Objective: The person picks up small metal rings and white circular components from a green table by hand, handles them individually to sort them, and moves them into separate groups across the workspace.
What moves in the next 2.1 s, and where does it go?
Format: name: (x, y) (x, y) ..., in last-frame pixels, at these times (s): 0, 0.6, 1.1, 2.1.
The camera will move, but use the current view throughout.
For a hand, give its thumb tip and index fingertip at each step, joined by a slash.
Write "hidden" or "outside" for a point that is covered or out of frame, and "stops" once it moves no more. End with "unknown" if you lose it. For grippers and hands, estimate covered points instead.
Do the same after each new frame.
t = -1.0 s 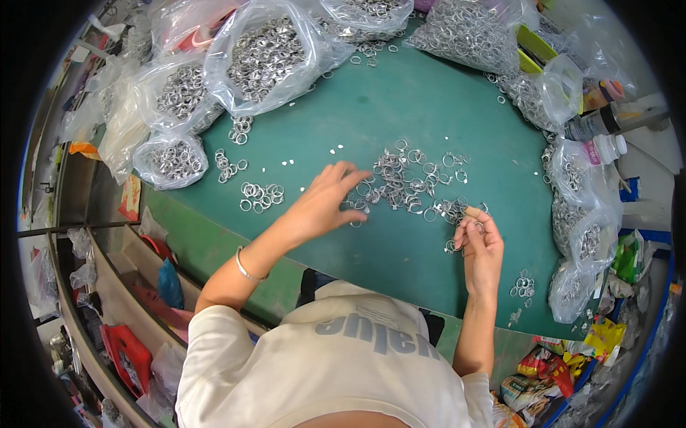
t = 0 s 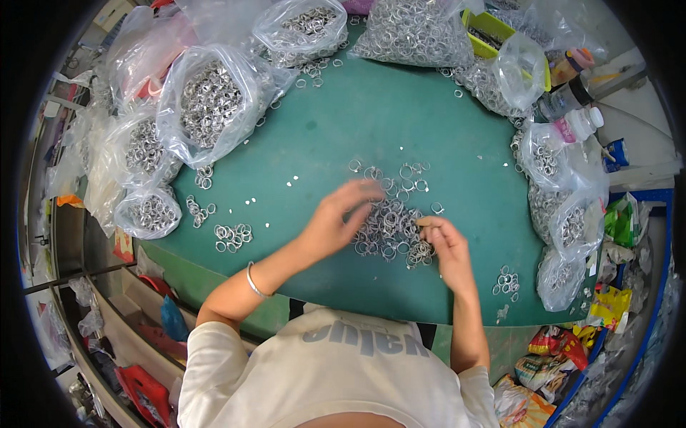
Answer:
small bunch of silver rings: (424, 228) (441, 191) (458, 230) (561, 169)
left hand: (369, 211)/(384, 193) (416, 180)/(429, 159) (391, 252)/(411, 243) (354, 241)/(355, 205)
right hand: (434, 225)/(421, 220) (460, 194)/(444, 187) (468, 221)/(459, 208) (564, 173)/(570, 159)

